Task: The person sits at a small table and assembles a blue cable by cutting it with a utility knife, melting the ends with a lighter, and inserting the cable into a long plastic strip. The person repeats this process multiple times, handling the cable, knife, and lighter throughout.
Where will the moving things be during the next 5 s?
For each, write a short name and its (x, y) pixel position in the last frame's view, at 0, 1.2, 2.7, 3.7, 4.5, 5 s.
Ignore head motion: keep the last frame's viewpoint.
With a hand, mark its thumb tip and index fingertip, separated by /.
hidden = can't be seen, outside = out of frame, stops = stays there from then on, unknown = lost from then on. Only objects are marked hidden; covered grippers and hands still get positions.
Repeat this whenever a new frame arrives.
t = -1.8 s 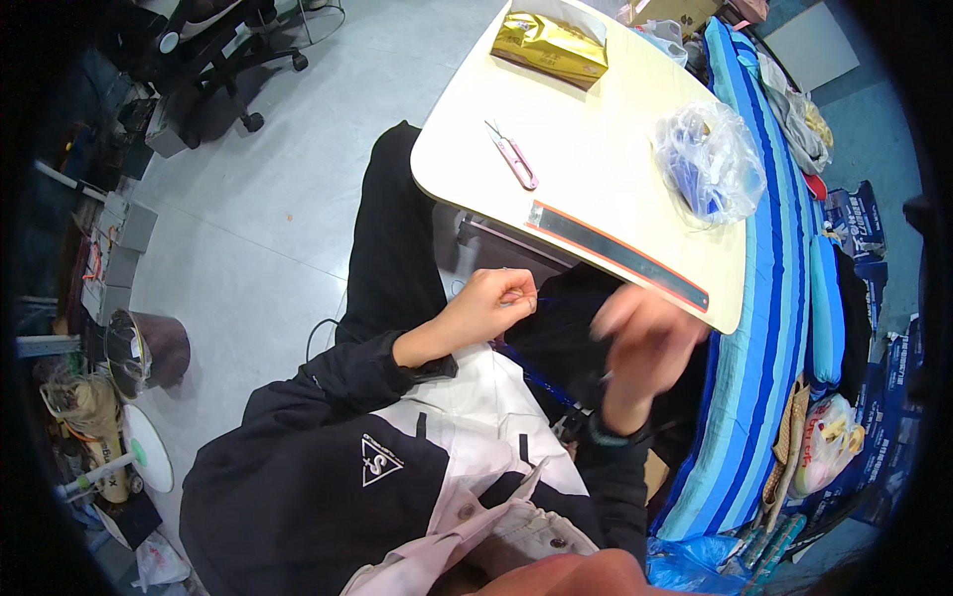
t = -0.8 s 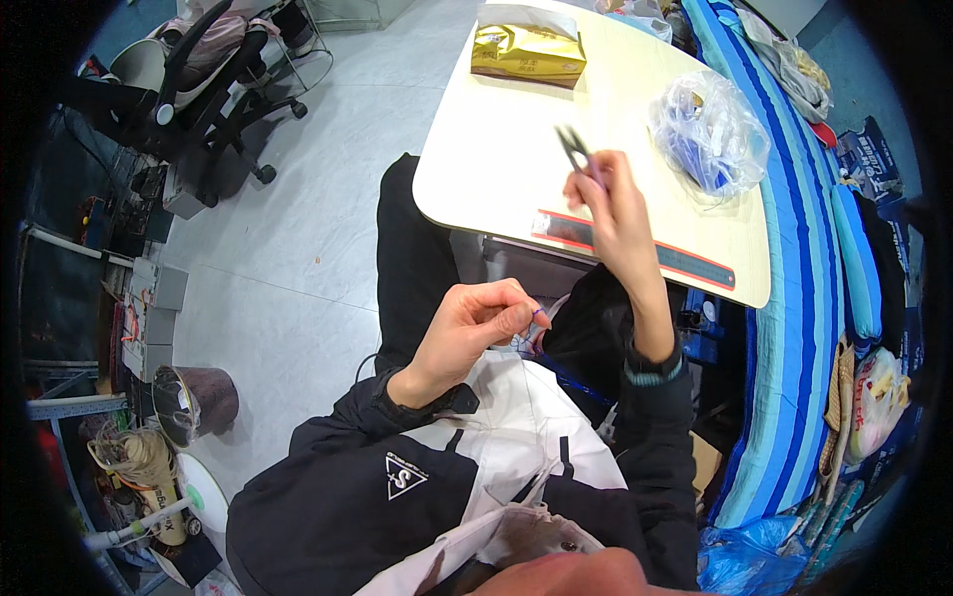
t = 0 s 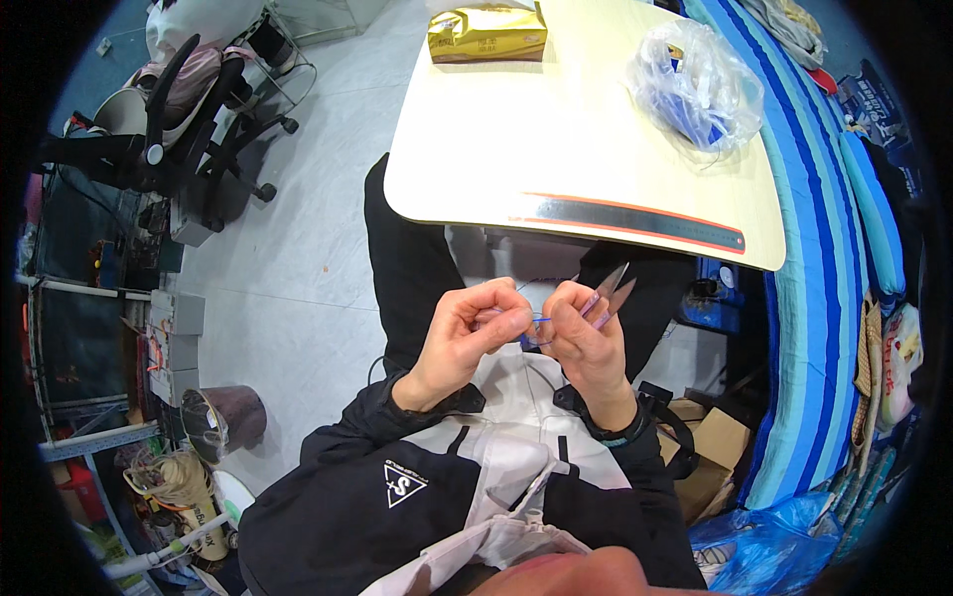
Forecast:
pink-handled thread snips: (605, 299) (577, 319) (535, 314) (659, 195) (653, 164) (653, 164)
thin blue cable: (539, 319) (543, 310) (524, 313) (529, 314) (560, 288) (662, 278)
left hand: (522, 316)/(523, 329) (528, 318)/(536, 305) (515, 314)/(514, 321) (521, 303)/(525, 311) (534, 286)/(551, 279) (648, 269)/(660, 247)
right hand: (560, 305)/(551, 322) (549, 316)/(563, 309) (539, 318)/(530, 317) (650, 194)/(658, 188) (598, 261)/(615, 211) (581, 261)/(578, 217)

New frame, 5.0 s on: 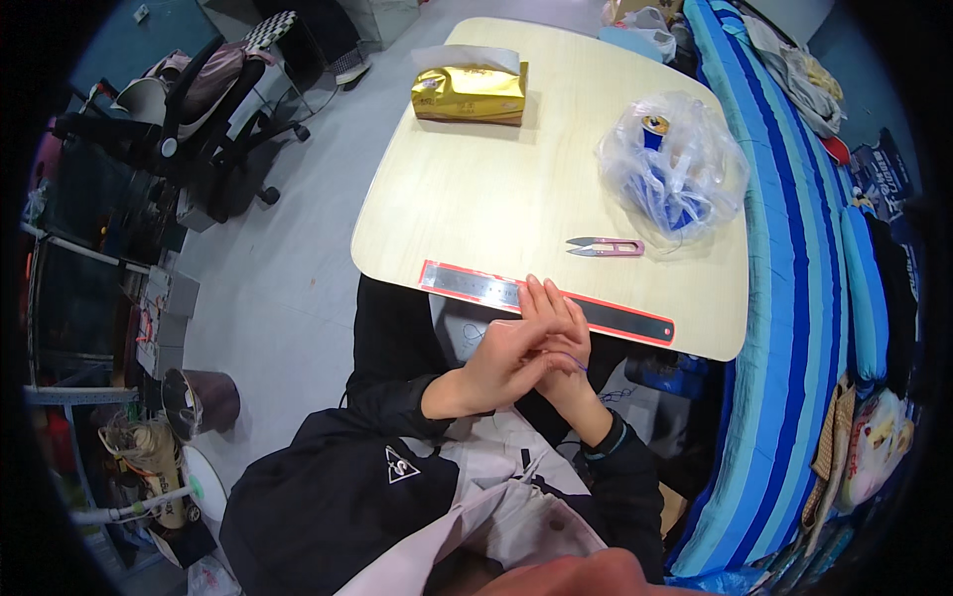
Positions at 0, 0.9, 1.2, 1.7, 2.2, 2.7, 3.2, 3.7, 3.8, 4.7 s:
yellow lighter: hidden (367, 151) (399, 168) (429, 224) (482, 317) (492, 378) (486, 375) (487, 378) (497, 374) (492, 410)
thin blue cable: (578, 368) (437, 334) (426, 358) (419, 367) (437, 352) (473, 368) (471, 367) (469, 368) (470, 366) (474, 374)
left hand: (567, 357)/(581, 340) (432, 324)/(436, 318) (421, 344)/(424, 342) (417, 348)/(417, 344) (430, 349)/(434, 346) (463, 362)/(467, 359) (468, 362)/(465, 363) (465, 362)/(464, 365) (464, 362)/(463, 364) (471, 369)/(468, 369)
right hand: (522, 330)/(525, 290) (476, 197)/(477, 162) (431, 176)/(433, 147) (445, 207)/(448, 195) (484, 310)/(486, 306) (537, 356)/(489, 378) (510, 351)/(492, 385) (517, 355)/(487, 385) (532, 361)/(486, 376) (477, 374)/(491, 371)

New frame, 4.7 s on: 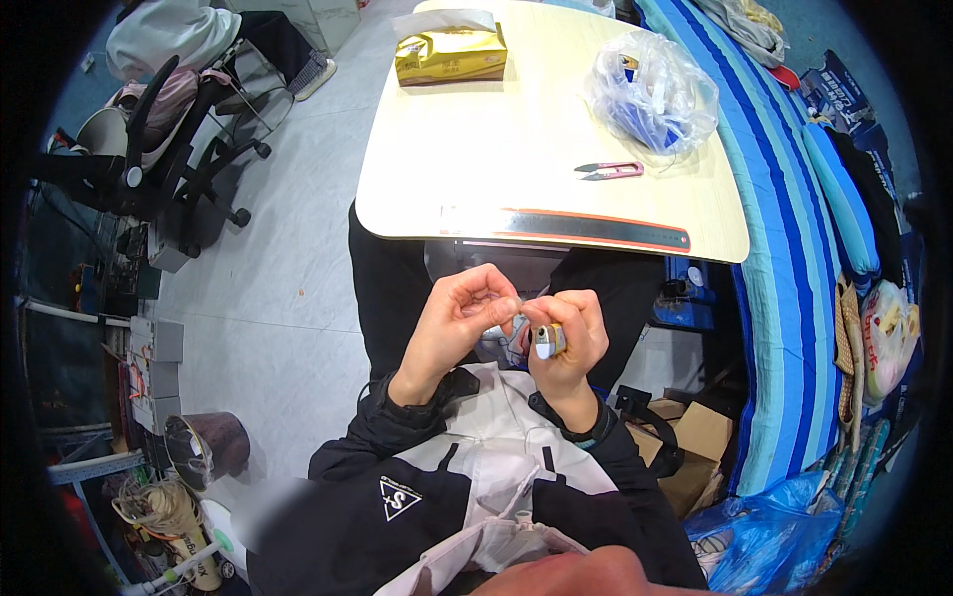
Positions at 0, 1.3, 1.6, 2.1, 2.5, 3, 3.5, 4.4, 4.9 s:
yellow lighter: (551, 338) (691, 201) stops
thin blue cable: (520, 308) (466, 284) (417, 301) (449, 293) (465, 287) (471, 272) (463, 283) (462, 288) (459, 309)
left hand: (516, 303)/(512, 305) (453, 247)/(459, 248) (332, 217)/(346, 214) (265, 244)/(274, 240) (299, 246)/(309, 221) (261, 259)/(296, 213) (288, 254)/(280, 231) (248, 264)/(245, 249) (248, 266)/(243, 251)
right hand: (523, 307)/(537, 300) (594, 261)/(584, 257) (474, 288)/(448, 323) (607, 280)/(599, 318) (627, 281)/(624, 306) (640, 278)/(632, 297) (644, 280)/(630, 302) (619, 299)/(614, 322) (650, 303)/(648, 329)

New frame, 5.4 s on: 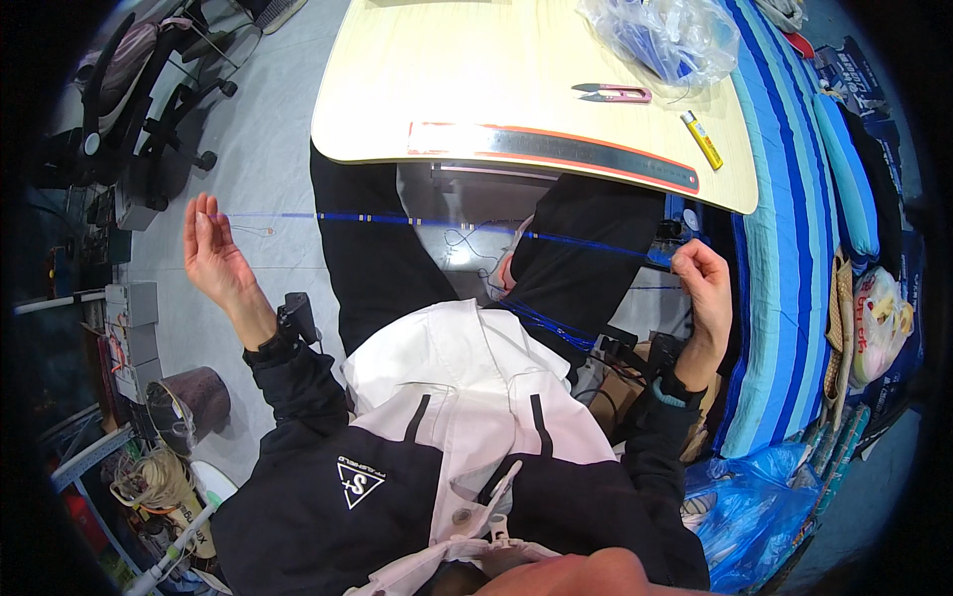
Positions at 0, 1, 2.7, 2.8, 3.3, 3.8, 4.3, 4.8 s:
thin blue cable: (447, 225) (460, 158) (491, 232) (488, 233) (482, 235) (480, 234) (538, 254) (582, 212)
left hand: (198, 216)/(193, 201) (215, 178)/(211, 165) (427, 198)/(428, 212) (414, 194)/(417, 207) (408, 194)/(411, 204) (406, 196)/(410, 206) (457, 236)/(455, 212) (452, 207)/(455, 215)
right hand: (672, 258)/(674, 266) (699, 195)/(692, 202) (537, 217)/(521, 263) (544, 243)/(532, 267) (548, 265)/(531, 269) (549, 267)/(536, 268) (569, 262)/(565, 271) (741, 245)/(735, 243)

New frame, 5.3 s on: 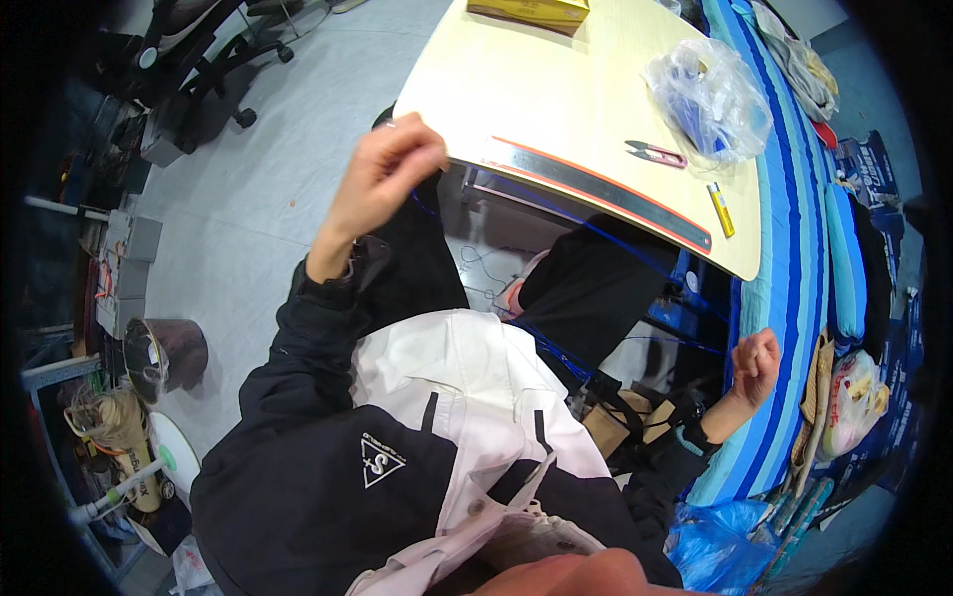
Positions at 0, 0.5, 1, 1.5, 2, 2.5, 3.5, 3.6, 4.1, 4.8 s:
thin blue cable: (593, 229) (552, 225) (525, 228) (441, 187) (655, 225) (671, 217) (680, 221) (655, 225) (575, 206) (566, 179)
left hand: (430, 152)/(432, 160) (296, 101)/(305, 103) (207, 107)/(213, 99) (396, 141)/(403, 146) (612, 204)/(618, 218) (642, 229)/(645, 235) (627, 235)/(626, 245) (587, 228)/(585, 236) (471, 170)/(476, 167) (478, 151)/(474, 150)
right hand: (762, 347)/(757, 350) (725, 356)/(721, 357) (723, 357)/(719, 361) (519, 249)/(515, 193) (724, 153)/(695, 152) (761, 139)/(744, 142) (798, 142)/(783, 135) (769, 176)/(762, 179) (658, 244)/(663, 241) (650, 225)/(655, 222)

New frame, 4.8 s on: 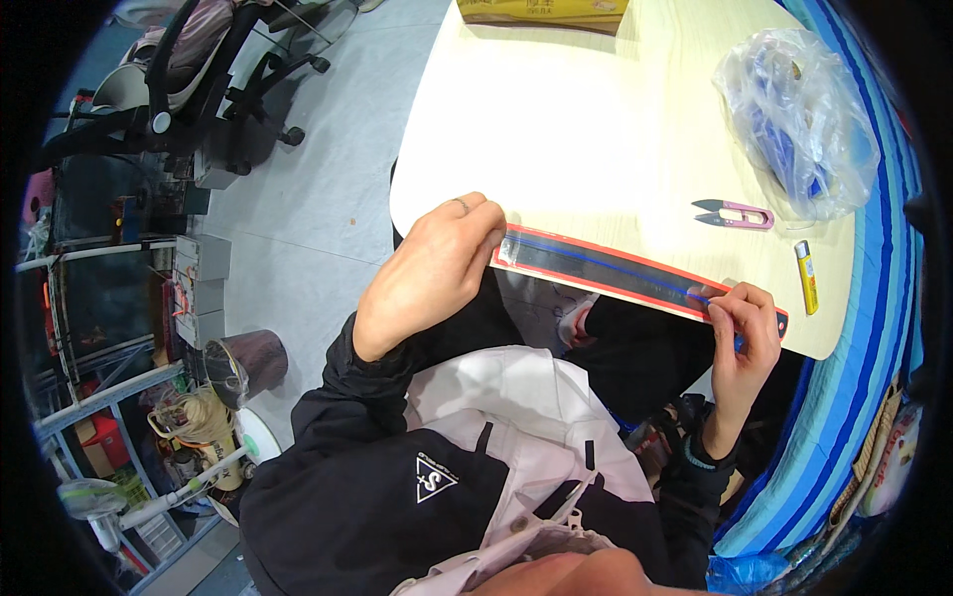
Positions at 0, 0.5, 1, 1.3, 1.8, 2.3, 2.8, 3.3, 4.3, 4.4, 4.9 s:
thin blue cable: (610, 261) (617, 259) (621, 264) (623, 264) (619, 264) (612, 259) (614, 257) (615, 258) (590, 250) (555, 239) (517, 231)
right hand: (715, 306)/(721, 304) (735, 307)/(740, 304) (738, 307)/(744, 304) (731, 305)/(740, 307) (648, 346)/(650, 332) (460, 269)/(468, 256) (482, 301)/(482, 293) (453, 330)/(457, 321) (563, 311)/(575, 285) (568, 285)/(579, 253) (532, 240)/(538, 230)

